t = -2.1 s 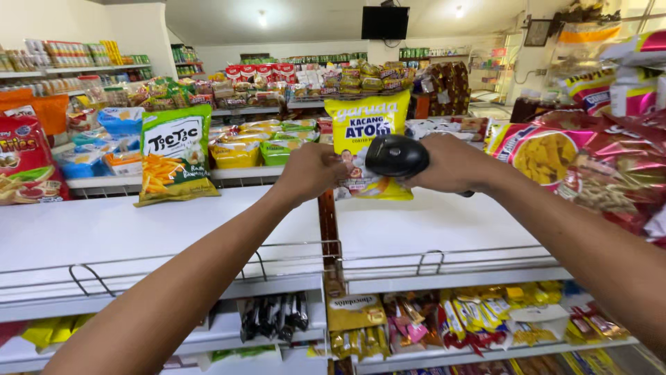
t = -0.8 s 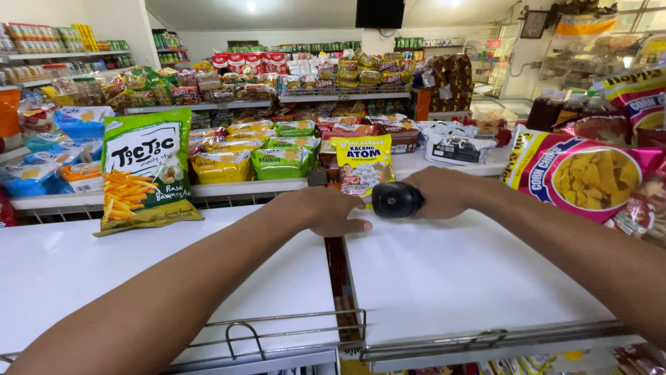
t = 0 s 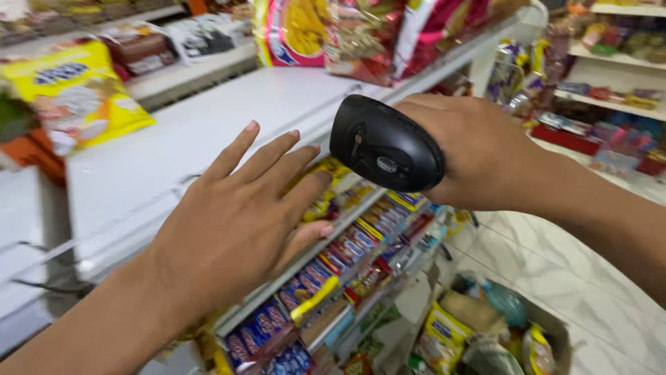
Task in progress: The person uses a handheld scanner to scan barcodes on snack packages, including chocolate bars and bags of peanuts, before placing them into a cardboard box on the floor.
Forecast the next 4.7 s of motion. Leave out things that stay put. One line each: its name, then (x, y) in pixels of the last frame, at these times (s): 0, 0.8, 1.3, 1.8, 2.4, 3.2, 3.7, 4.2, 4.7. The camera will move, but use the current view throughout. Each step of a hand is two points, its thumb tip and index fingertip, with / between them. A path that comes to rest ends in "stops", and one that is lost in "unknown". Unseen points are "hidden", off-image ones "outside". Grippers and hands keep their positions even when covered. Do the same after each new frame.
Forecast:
black handheld barcode scanner: (386, 144) (535, 366) (591, 364) outside outside (524, 356) outside outside (548, 368)
green and white checked cloth: hidden outside outside outside outside (477, 360) outside outside outside
blue Waffle wafer bar: hidden outside outside outside (467, 365) (458, 350) (448, 336) (462, 342) (462, 335)
left hand: (326, 231)/(317, 182) outside outside outside/(486, 370) (455, 347)/(455, 343) (449, 316)/(458, 324) (439, 308)/(450, 316) (454, 321)/(456, 319) (445, 317)/(443, 320)
right hand: (403, 176)/(382, 128) outside/(529, 370) outside/(569, 367) outside outside (502, 365)/(504, 356) outside outside outside/(530, 366)

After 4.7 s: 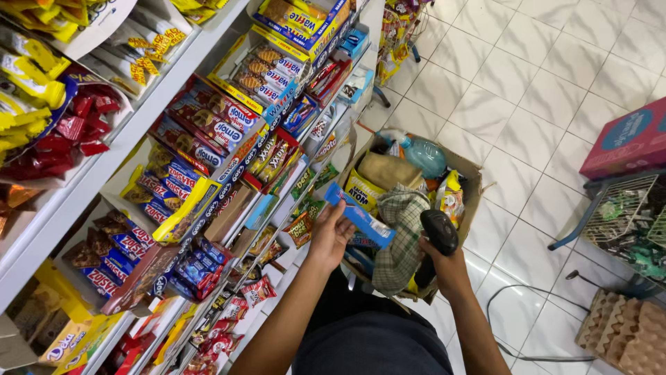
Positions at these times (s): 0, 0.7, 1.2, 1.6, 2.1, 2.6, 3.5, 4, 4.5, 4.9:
black handheld barcode scanner: (438, 231) (411, 242) (389, 240) (394, 213) (354, 135) (305, 71) (319, 92) (411, 203) (419, 215) (413, 236)
green and white checked cloth: (399, 240) (394, 237) (383, 205) (383, 205) (383, 205) (383, 205) (383, 205) (383, 205) (396, 223) (397, 246)
blue Waffle wafer bar: (359, 217) (352, 227) (333, 212) (329, 204) (293, 125) (260, 78) (246, 81) stops
left hand: (341, 203)/(341, 204) (344, 210)/(343, 206) (317, 212)/(313, 206) (335, 220)/(325, 212) (311, 156)/(306, 137) (284, 129)/(275, 116) (296, 133)/(291, 115) (362, 242)/(358, 220) (365, 242)/(364, 232) (358, 229)/(354, 223)
right hand: (421, 242)/(424, 232) (397, 260)/(400, 247) (370, 255)/(375, 256) (375, 227)/(373, 220) (329, 158)/(339, 140) (289, 96)/(291, 84) (297, 105)/(306, 100) (397, 218)/(404, 210) (406, 229)/(411, 225) (403, 256)/(416, 241)

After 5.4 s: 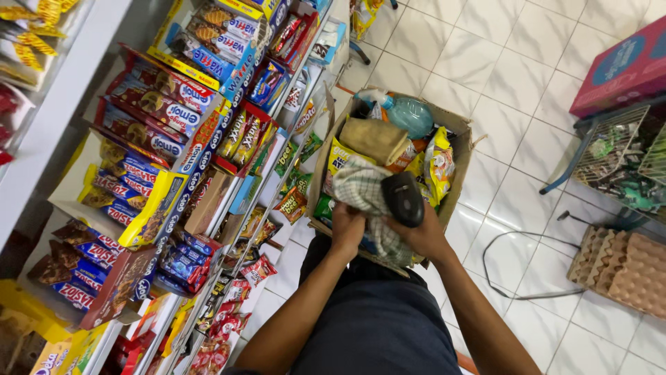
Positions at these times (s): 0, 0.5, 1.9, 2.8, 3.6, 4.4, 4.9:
black handheld barcode scanner: (403, 199) (418, 194) (374, 214) (359, 146) (260, 4) (239, 14) (342, 99)
green and white checked cloth: (369, 203) (373, 215) (383, 241) stops
blue Waffle wafer bar: (354, 211) (371, 197) (315, 191) (295, 148) (229, 33) (212, 40) (212, 40)
left hand: (369, 204)/(366, 194) (371, 205)/(373, 197) (329, 195)/(313, 187) (293, 155)/(299, 144) (270, 103)/(250, 75) (262, 100)/(248, 82) (321, 143)/(316, 120)
right hand: (385, 220)/(393, 196) (390, 210)/(398, 195) (356, 235)/(362, 231) (339, 168)/(343, 147) (261, 40)/(263, 37) (242, 41)/(250, 11) (322, 121)/(325, 117)

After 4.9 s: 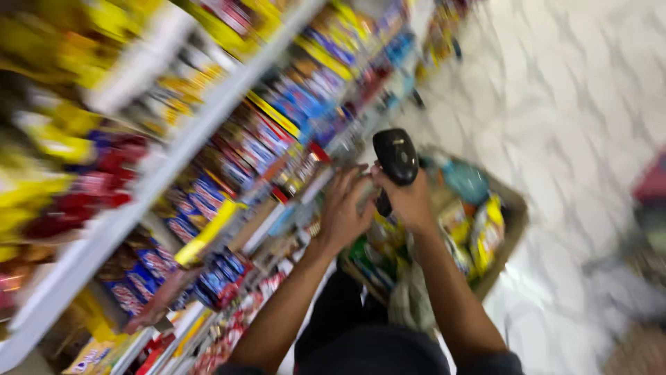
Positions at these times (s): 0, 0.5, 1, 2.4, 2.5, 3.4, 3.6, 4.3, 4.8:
black handheld barcode scanner: (395, 157) (427, 260) (446, 265) (456, 272) (458, 272) (427, 289) (431, 277) (407, 213) (380, 66)
green and white checked cloth: (410, 299) (413, 283) (418, 280) (418, 276) (420, 273) (409, 292) stops
blue Waffle wafer bar: hidden hidden hidden (379, 258) (381, 258) (397, 262) (387, 265) (351, 197) (328, 73)
left hand: (368, 196)/(367, 174) (384, 285)/(377, 270) (381, 301)/(384, 290) (366, 245)/(376, 239) (368, 245)/(377, 237) (397, 268)/(397, 248) (384, 257)/(390, 241) (355, 199)/(353, 187) (336, 140)/(322, 103)
right hand: (373, 175)/(376, 170) (416, 276)/(435, 258) (431, 284)/(440, 265) (433, 291)/(442, 273) (436, 287)/(445, 271) (414, 315)/(421, 291) (412, 301)/(419, 282) (376, 228)/(385, 215) (353, 89)/(356, 83)

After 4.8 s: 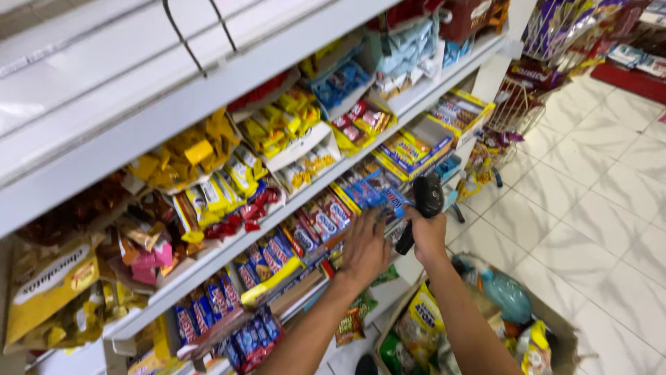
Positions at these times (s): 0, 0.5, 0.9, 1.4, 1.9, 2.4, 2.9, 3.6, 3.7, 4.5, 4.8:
black handheld barcode scanner: (428, 196) (395, 166) (399, 187) (467, 336) outside outside outside outside outside outside outside
green and white checked cloth: outside outside outside outside outside outside outside outside outside (442, 368) (442, 368)
blue Waffle wafer bar: (389, 195) (370, 191) stops
blue Waffle wafer bar: hidden hidden hidden hidden hidden (431, 358) (459, 347) (413, 347) (406, 344) (422, 368) (412, 347)
left hand: (389, 243)/(382, 213) (383, 234)/(376, 211) (392, 247)/(387, 226) (414, 351)/(413, 334) outside outside/(416, 367) outside/(447, 370) (405, 350)/(411, 334) (393, 341)/(412, 331) outside/(434, 367) (425, 356)/(422, 341)
right hand: (406, 208)/(408, 205) (385, 183)/(392, 179) (389, 196)/(399, 186) (448, 349)/(463, 346) outside outside outside outside outside outside outside

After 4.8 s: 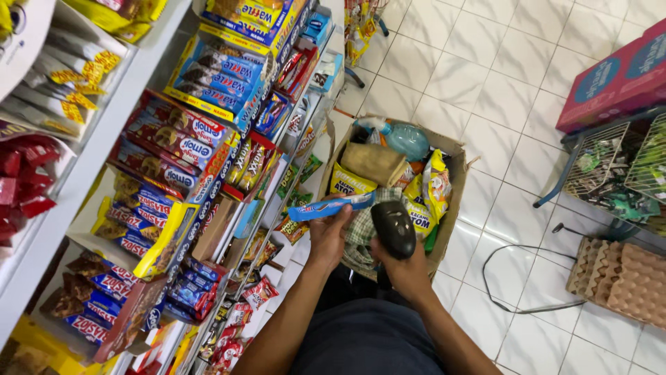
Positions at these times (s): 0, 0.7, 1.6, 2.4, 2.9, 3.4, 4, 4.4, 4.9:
black handheld barcode scanner: (393, 229) (386, 208) (300, 35) (288, 22) (394, 148) (403, 222) (418, 219) (454, 209) (433, 214)
green and white checked cloth: (365, 227) (365, 227) (365, 227) (365, 227) (365, 227) (372, 216) (359, 213) (381, 219) (390, 206)
blue Waffle wafer bar: (331, 207) (339, 192) (240, 39) (227, 39) (227, 39) (227, 39) (227, 39) hidden hidden
left hand: (349, 208)/(344, 196) (339, 195)/(344, 172) (275, 107)/(250, 73) (282, 108)/(259, 69) (361, 175)/(360, 161) (363, 250)/(370, 216) (350, 209)/(353, 208) (376, 229)/(372, 214) (401, 218)/(389, 199)
right hand: (373, 243)/(377, 242) (369, 222)/(364, 217) (280, 56)/(283, 44) (264, 41)/(279, 26) (375, 158)/(379, 155) (387, 233)/(394, 232) (402, 234)/(405, 231) (442, 233)/(441, 221) (419, 237)/(424, 223)

